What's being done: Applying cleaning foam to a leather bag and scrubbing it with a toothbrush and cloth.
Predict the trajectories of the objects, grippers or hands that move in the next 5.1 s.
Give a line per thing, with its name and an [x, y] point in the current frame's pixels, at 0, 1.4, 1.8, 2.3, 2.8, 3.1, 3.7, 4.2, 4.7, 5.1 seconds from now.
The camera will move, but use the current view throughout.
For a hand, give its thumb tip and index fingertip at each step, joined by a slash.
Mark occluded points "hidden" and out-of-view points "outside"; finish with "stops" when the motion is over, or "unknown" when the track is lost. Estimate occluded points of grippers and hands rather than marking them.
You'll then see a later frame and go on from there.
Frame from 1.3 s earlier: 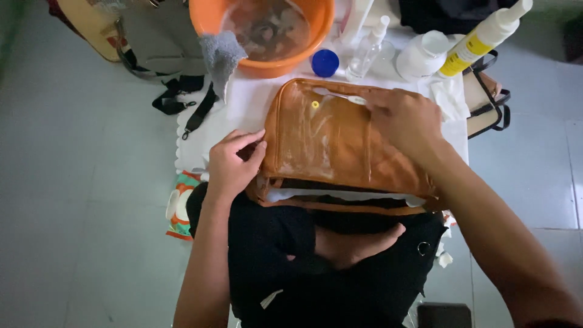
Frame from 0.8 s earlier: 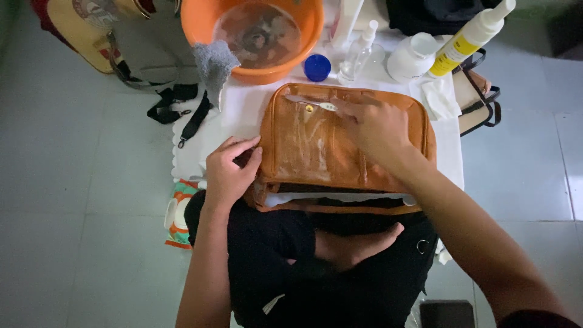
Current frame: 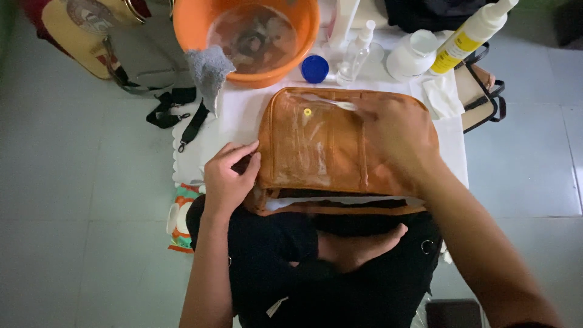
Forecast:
white and lilac toothbrush: [344, 106] [368, 105] [341, 102] [408, 116] [376, 115] [375, 109] [379, 123] [375, 151] [389, 171] [396, 190]
right hand: [365, 111]/[365, 110] [384, 113]/[389, 111] [359, 106]/[364, 112] [431, 125]/[425, 117] [388, 125]/[400, 125] [395, 118]/[395, 119] [400, 125]/[406, 137] [393, 154]/[392, 155] [420, 178]/[413, 177] [403, 218]/[397, 187]

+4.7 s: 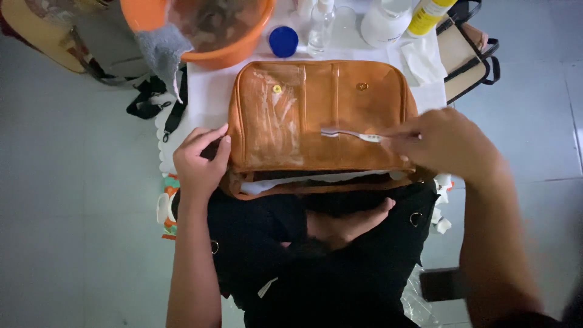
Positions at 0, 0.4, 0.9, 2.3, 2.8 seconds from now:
white and lilac toothbrush: [369, 138] [376, 157] [333, 176] [307, 156] [293, 179]
right hand: [401, 143]/[395, 142] [385, 186]/[377, 154] [341, 199]/[330, 180] [317, 178]/[299, 140] [301, 212]/[294, 176]

